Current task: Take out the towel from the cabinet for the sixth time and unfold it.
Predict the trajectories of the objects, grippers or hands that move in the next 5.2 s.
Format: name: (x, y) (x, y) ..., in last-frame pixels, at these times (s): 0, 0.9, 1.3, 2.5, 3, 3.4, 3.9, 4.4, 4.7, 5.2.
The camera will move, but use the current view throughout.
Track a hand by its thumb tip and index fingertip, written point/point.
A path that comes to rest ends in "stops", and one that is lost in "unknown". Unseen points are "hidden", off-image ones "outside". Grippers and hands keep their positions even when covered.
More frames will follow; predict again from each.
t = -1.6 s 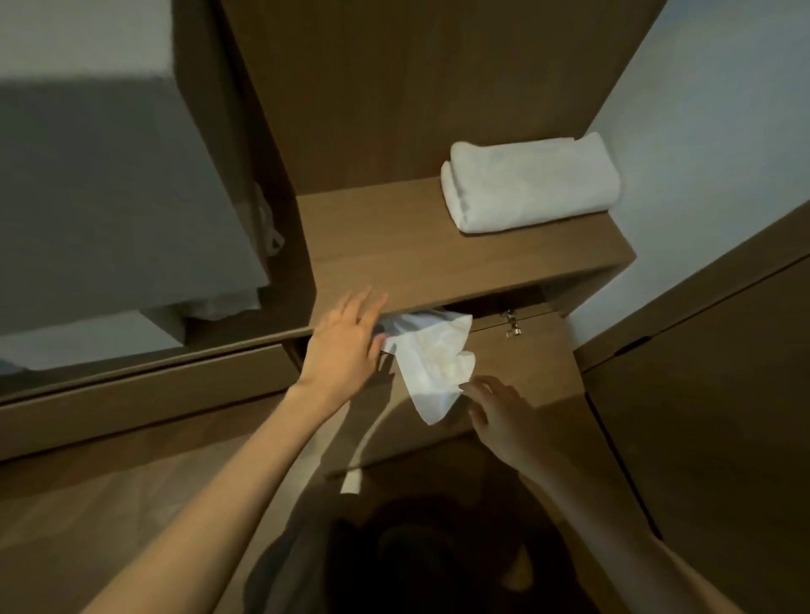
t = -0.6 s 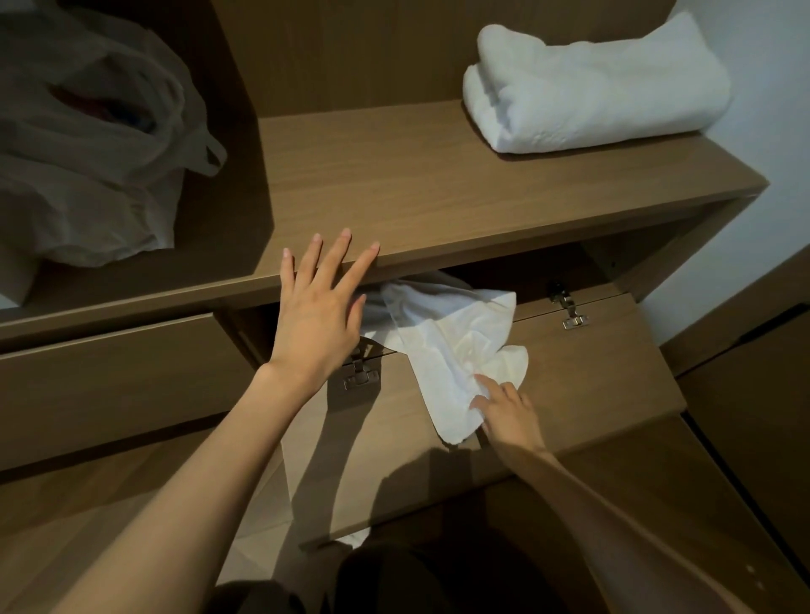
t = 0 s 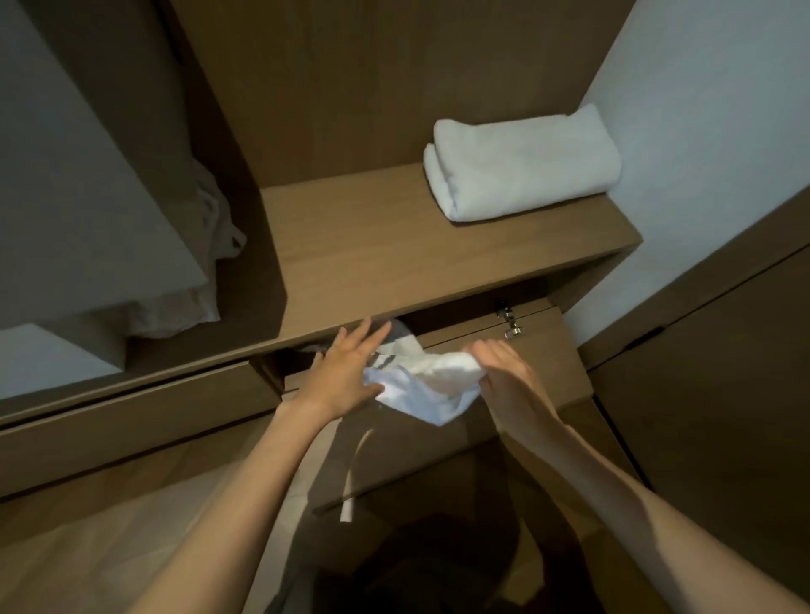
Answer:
white hand towel: (424, 377) hidden hidden hidden hidden hidden hidden hidden outside outside

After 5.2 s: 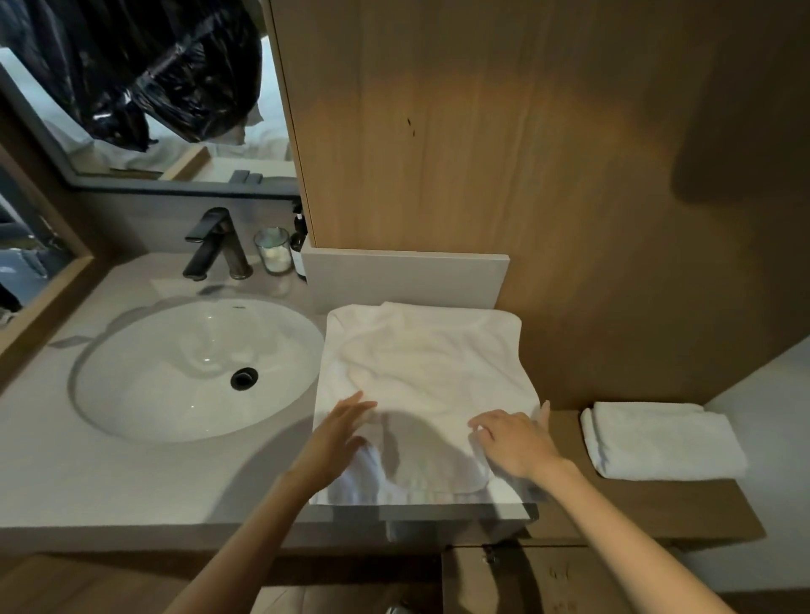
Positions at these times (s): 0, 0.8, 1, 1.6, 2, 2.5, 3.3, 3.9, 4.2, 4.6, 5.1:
white hand towel: (424, 399) (430, 407) (434, 409) (461, 406) (463, 406) (475, 427) (762, 597) outside outside outside outside
left hand: (364, 439)/(375, 405) (336, 480)/(325, 496) (350, 451)/(337, 450) (381, 413)/(375, 408) (376, 411)/(376, 405) (417, 424)/(422, 392) (508, 613)/(541, 583) outside outside outside outside
right hand: (481, 421)/(470, 421) (357, 488)/(364, 471) (361, 434)/(364, 414) (392, 417)/(392, 407) (383, 437)/(385, 411) (486, 406)/(478, 385) outside outside outside outside outside

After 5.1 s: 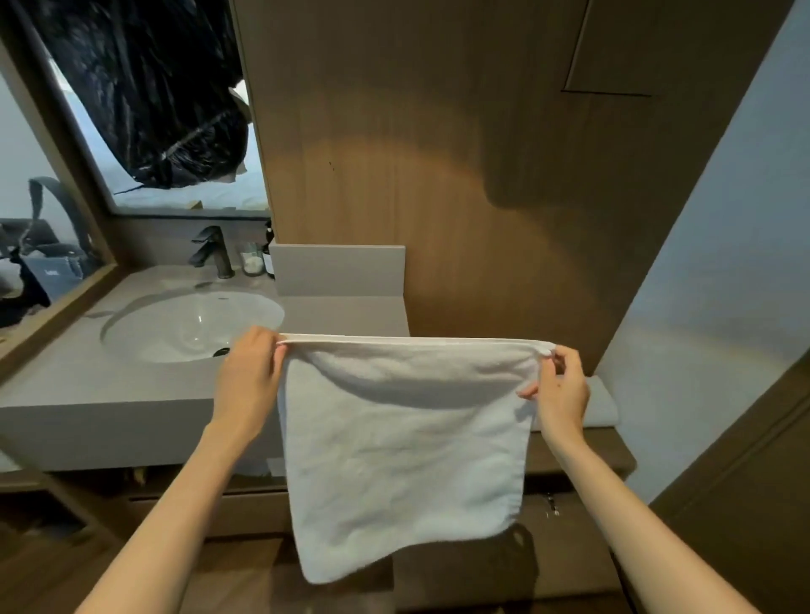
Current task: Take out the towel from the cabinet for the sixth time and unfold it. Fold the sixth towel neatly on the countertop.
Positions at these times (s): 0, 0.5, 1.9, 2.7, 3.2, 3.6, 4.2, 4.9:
white hand towel: (408, 446) (330, 366) (339, 368) stops
left hand: (281, 347)/(278, 351) (217, 308)/(221, 310) (273, 295)/(279, 292) (304, 306)/(301, 296) (327, 321)/(327, 309) (291, 328)/(288, 316) (301, 350)/(301, 335) (325, 368)/(327, 350)
right hand: (550, 357)/(544, 350) (439, 314)/(437, 310) (406, 300)/(410, 297) (368, 309)/(373, 299) (337, 330)/(339, 319) (376, 326)/(377, 318) (358, 355)/(357, 340) (401, 380)/(421, 370)

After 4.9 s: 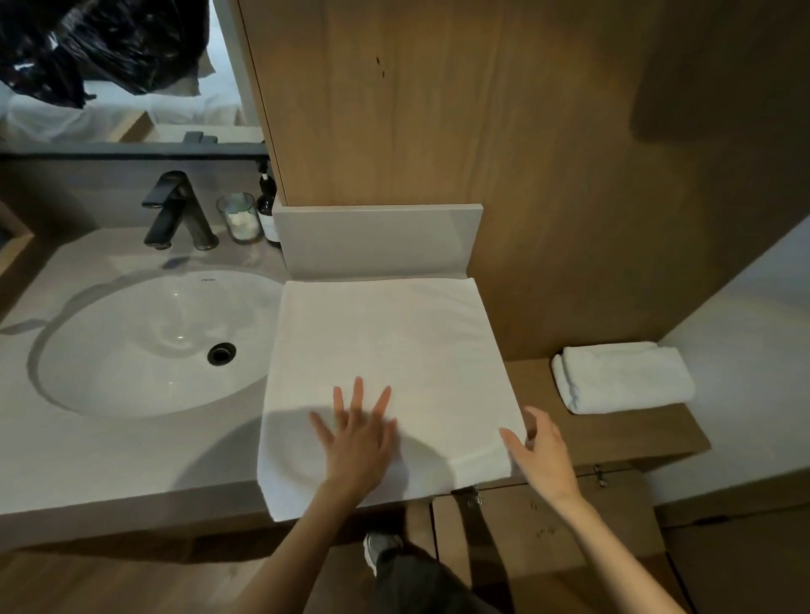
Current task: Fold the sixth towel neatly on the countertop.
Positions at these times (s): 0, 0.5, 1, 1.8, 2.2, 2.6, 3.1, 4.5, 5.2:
white hand towel: (386, 386) (386, 386) (386, 386) (382, 398) (360, 396) (393, 392) (395, 387) (395, 385) (385, 433)
left hand: (394, 424)/(386, 384) (378, 427)/(377, 401) (355, 444)/(355, 410) (331, 480)/(320, 462) (386, 472)/(383, 481) (415, 410)/(416, 411) (374, 377)/(366, 347) (288, 353)/(279, 329) (243, 372)/(249, 349)
right hand: (501, 430)/(523, 406) (513, 443)/(530, 409) (408, 458)/(403, 417) (462, 421)/(460, 402) (425, 383)/(429, 359) (412, 345)/(407, 330) (388, 369)/(382, 344) (493, 336)/(486, 321) (521, 397)/(518, 362)

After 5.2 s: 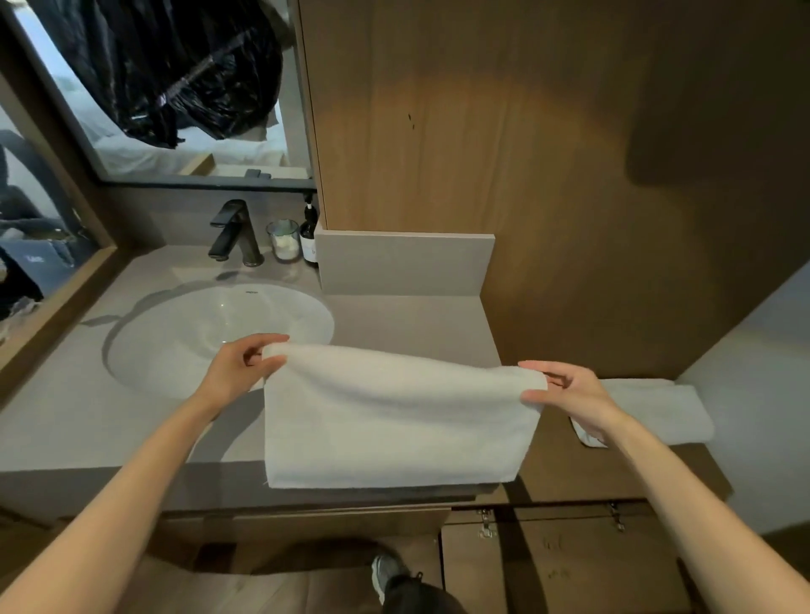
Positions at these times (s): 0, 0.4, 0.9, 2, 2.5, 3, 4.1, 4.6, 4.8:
white hand towel: (399, 418) (390, 426) (395, 411) (401, 379) (402, 382) (401, 383) (402, 393) stops
left hand: (282, 360)/(289, 341) (266, 359)/(274, 338) (269, 341)/(283, 325) (280, 432)/(289, 425) (310, 375)/(287, 377) (293, 365)/(290, 377) (369, 404)/(357, 376) (356, 456)/(338, 405) (326, 476)/(333, 423)
right hand: (521, 396)/(520, 367) (528, 425)/(522, 382) (529, 375)/(528, 354) (514, 429)/(510, 420) (489, 380)/(506, 381) (498, 370)/(505, 376) (412, 410)/(416, 375) (446, 451)/(448, 396) (479, 462)/(457, 411)

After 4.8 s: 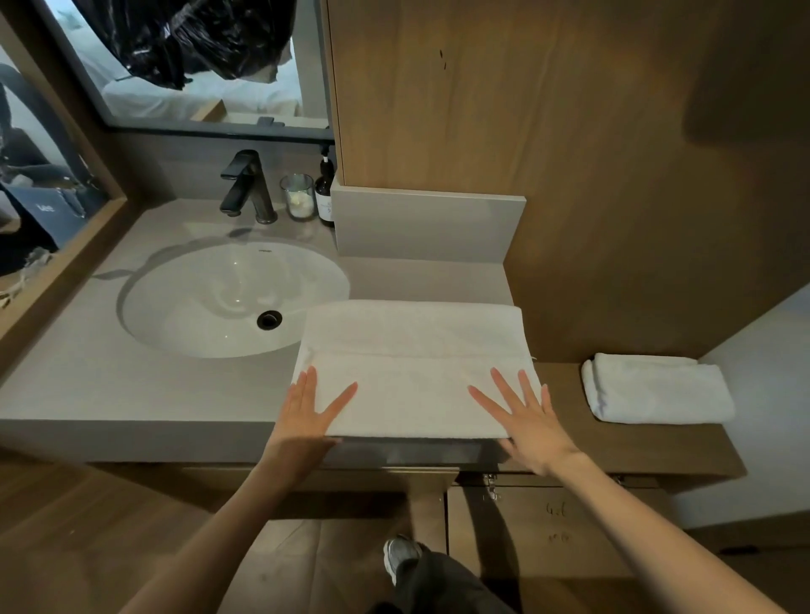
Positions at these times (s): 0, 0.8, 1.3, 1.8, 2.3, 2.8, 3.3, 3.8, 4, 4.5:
white hand towel: (415, 367) (419, 357) (417, 346) (420, 348) (420, 340) (420, 340) (420, 346) (428, 375) (435, 407) (490, 399)
left hand: (340, 440)/(347, 388) (297, 348)/(288, 363) (312, 308)/(303, 309) (318, 307)/(309, 313) (420, 325)/(409, 298) (374, 334)/(370, 310) (330, 333)/(325, 311) (323, 361)/(327, 342) (325, 389)/(326, 363) (441, 368)/(422, 312)
right hand: (495, 434)/(476, 382) (537, 355)/(549, 356) (523, 313)/(528, 329) (524, 338)/(532, 342) (427, 331)/(432, 303) (459, 339)/(460, 312) (498, 342)/(510, 320) (520, 379)/(532, 357) (537, 414)/(541, 391) (591, 350)/(583, 324)

